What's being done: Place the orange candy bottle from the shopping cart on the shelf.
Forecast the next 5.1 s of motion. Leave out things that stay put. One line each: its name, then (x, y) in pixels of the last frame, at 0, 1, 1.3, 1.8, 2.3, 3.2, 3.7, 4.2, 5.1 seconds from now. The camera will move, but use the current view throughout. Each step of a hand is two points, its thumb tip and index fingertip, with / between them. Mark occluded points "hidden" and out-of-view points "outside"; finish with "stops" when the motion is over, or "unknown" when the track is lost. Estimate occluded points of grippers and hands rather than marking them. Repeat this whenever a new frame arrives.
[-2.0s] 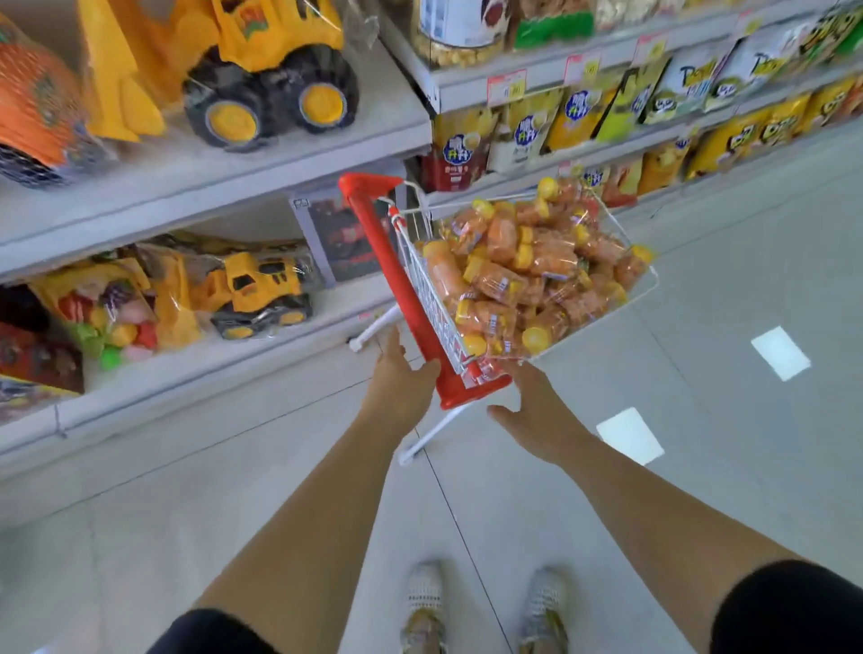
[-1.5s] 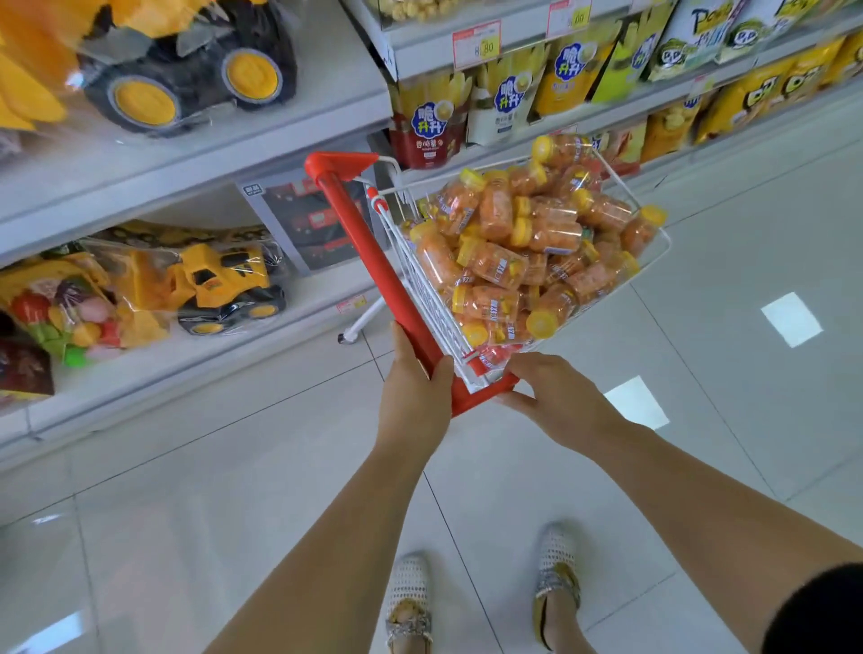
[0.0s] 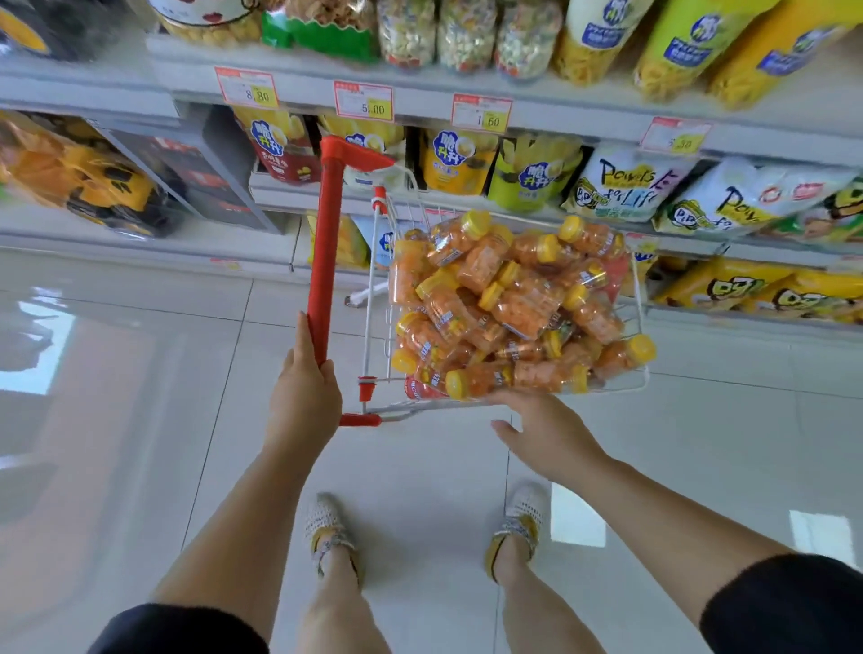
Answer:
small shopping cart with red handle: (479, 307) (634, 303) stops
orange candy bottle with yellow cap: (624, 356) (717, 355) (811, 342) outside outside outside outside outside outside
orange candy bottle with yellow cap: (479, 380) (537, 384) (574, 381) outside hidden outside outside outside outside
left hand: (323, 363)/(299, 314) (556, 396)/(520, 375) (600, 398)/(563, 367) outside unknown
right hand: (493, 421)/(484, 396) (703, 366)/(703, 334) (791, 345)/(786, 313) outside unknown

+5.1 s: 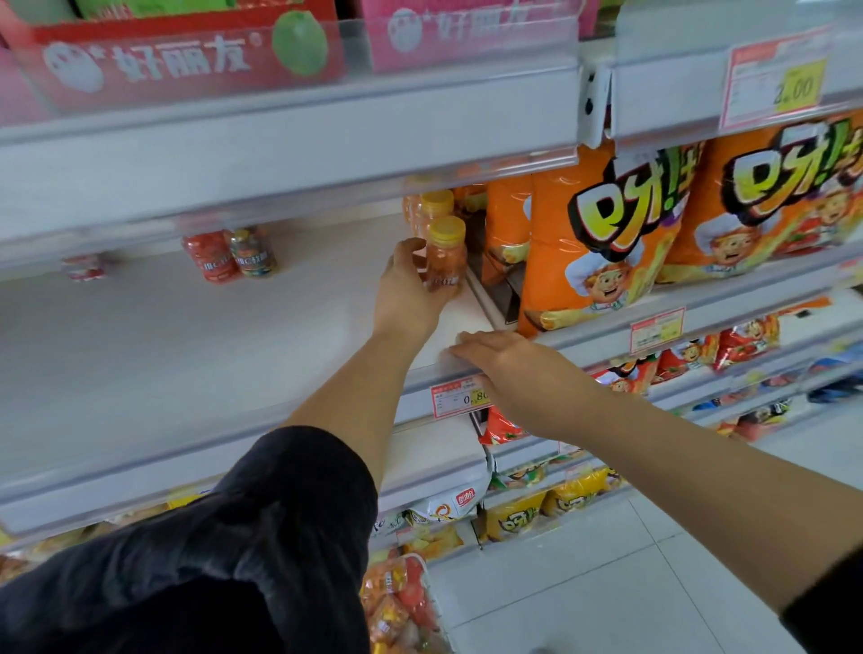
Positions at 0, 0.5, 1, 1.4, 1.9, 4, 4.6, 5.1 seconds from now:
orange candy bottle with yellow cap: outside outside outside outside outside (417, 568) (437, 301) (451, 282)
orange candy bottle with yellow cap: outside outside outside outside outside (334, 576) (280, 394) (296, 352)
left hand: (460, 284)/(422, 246) (465, 272)/(435, 249) (458, 268)/(423, 247) (450, 276)/(410, 247) (277, 577)/(283, 547) (374, 591)/(361, 557) (294, 407)/(298, 361) (306, 366)/(298, 332)
right hand: (483, 374)/(446, 339) (481, 375)/(443, 335) (480, 377)/(443, 336) (482, 375)/(445, 338) (382, 582)/(369, 579) (402, 605)/(403, 572) (401, 337)/(432, 303) (428, 319)/(456, 295)

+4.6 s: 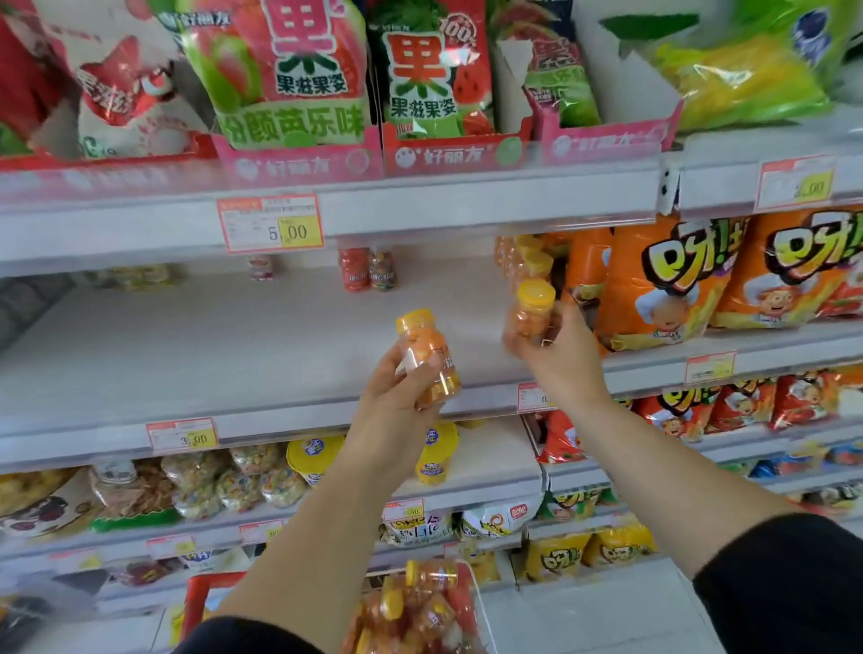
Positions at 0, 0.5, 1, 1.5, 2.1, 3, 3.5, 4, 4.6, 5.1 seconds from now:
orange candy bottle with yellow cap: (533, 314) (540, 305) (540, 305) (541, 295) stops
orange candy bottle with yellow cap: (427, 357) (434, 331) (436, 327) (487, 314) (551, 322) stops
left hand: (440, 365)/(432, 342) (441, 344)/(429, 325) (440, 336)/(432, 321) (501, 328)/(482, 303) (554, 348)/(539, 309) (552, 350)/(523, 312) (504, 385)/(504, 350) (382, 607)/(382, 580) outside outside
right hand: (504, 337)/(527, 317) (519, 331)/(542, 316) (510, 352)/(509, 337) (549, 370)/(538, 352) (563, 380)/(550, 356) (556, 379)/(547, 351) (545, 423)/(531, 405) (447, 612)/(437, 612) outside/(408, 634) outside/(403, 632)

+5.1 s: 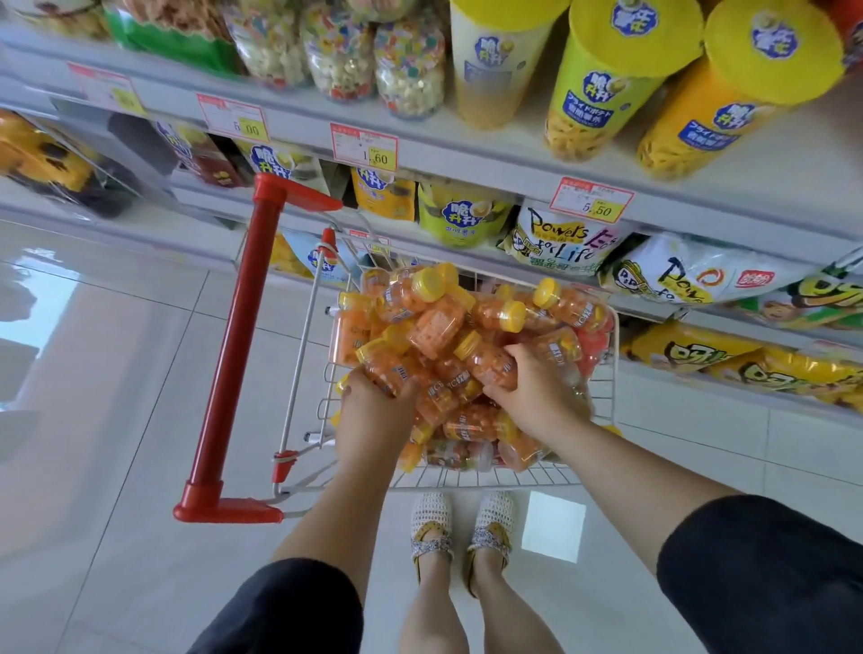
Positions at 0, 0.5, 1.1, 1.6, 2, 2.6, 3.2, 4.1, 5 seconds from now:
orange candy bottle with yellow cap: (488, 360) (736, 320) hidden hidden hidden hidden hidden hidden hidden
orange candy bottle with yellow cap: (387, 369) (605, 277) hidden hidden hidden hidden hidden hidden hidden
left hand: (419, 378)/(374, 377) (619, 332)/(529, 250) unknown
right hand: (484, 386)/(504, 350) (627, 365)/(681, 304) unknown

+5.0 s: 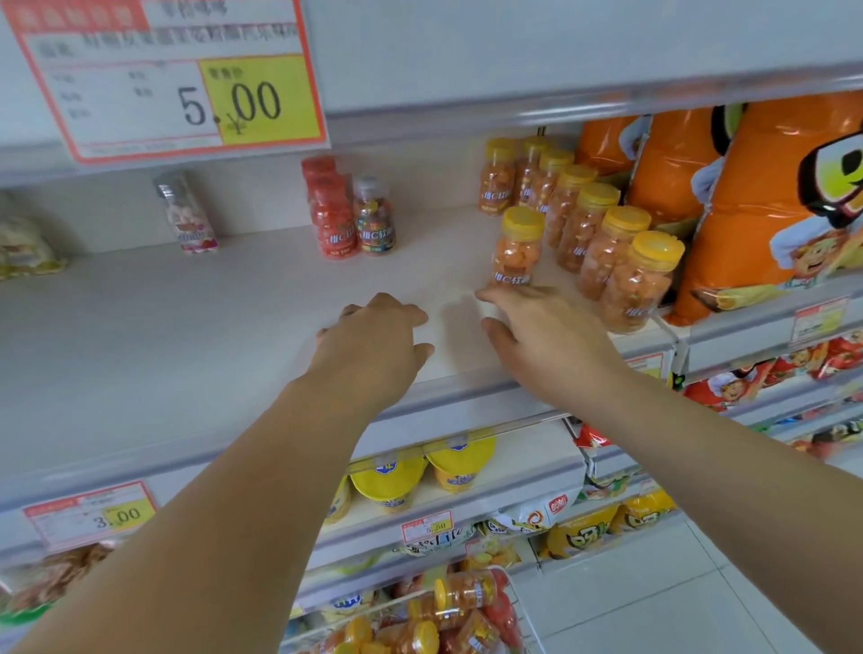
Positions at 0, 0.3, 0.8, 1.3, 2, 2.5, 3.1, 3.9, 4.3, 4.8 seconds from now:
orange candy bottle with yellow cap: (516, 247) (511, 215) (514, 188) (519, 194) stops
orange candy bottle with yellow cap: hidden hidden hidden hidden outside outside outside (636, 483) (546, 296) (533, 284)
orange candy bottle with yellow cap: hidden hidden hidden hidden hidden outside outside (444, 460) (412, 298) (423, 293)
left hand: (427, 343)/(423, 314) (428, 343)/(423, 312) (428, 340)/(424, 311) (421, 335)/(420, 307) outside outside outside (499, 520)/(375, 377) (457, 351)/(387, 232) (442, 331)/(393, 225)
right hand: (490, 318)/(478, 293) (492, 275)/(486, 259) (486, 250)/(489, 231) (479, 289)/(469, 269) outside outside outside (588, 460)/(581, 369) (536, 311)/(539, 248) (532, 288)/(509, 233)

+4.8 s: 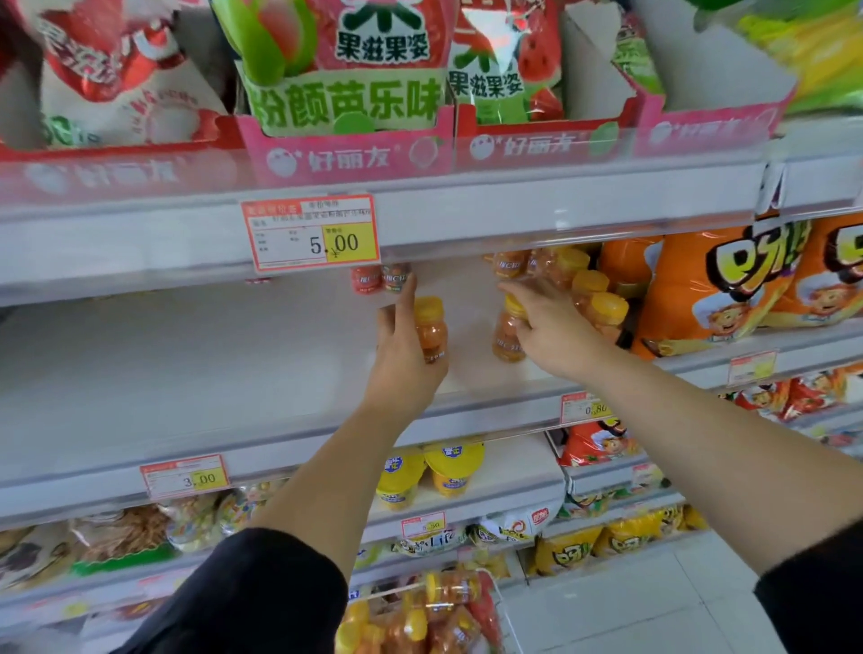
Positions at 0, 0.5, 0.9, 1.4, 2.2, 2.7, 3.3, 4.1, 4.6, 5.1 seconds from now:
orange candy bottle with yellow cap: (512, 328) (515, 301) (517, 269) (517, 260) (516, 256) (516, 256) (516, 256) (516, 256) hidden hidden
orange candy bottle with yellow cap: (430, 329) (431, 329) (430, 330) (430, 329) (520, 302) (531, 286) (531, 282) (540, 301) hidden hidden
left hand: (443, 359)/(410, 277) (448, 360)/(415, 295) (448, 358)/(422, 306) (448, 359)/(422, 304) (527, 333)/(501, 304) (536, 313)/(505, 292) (540, 306)/(506, 284) (464, 439)/(472, 411) outside outside/(339, 648)
right hand: (515, 329)/(499, 286) (490, 346)/(494, 338) (482, 316)/(501, 302) (481, 308)/(507, 295) (549, 388)/(523, 378) (552, 393)/(524, 378) (547, 386)/(522, 374) (524, 506)/(501, 493) (472, 652)/(457, 645) (460, 621)/(454, 561)

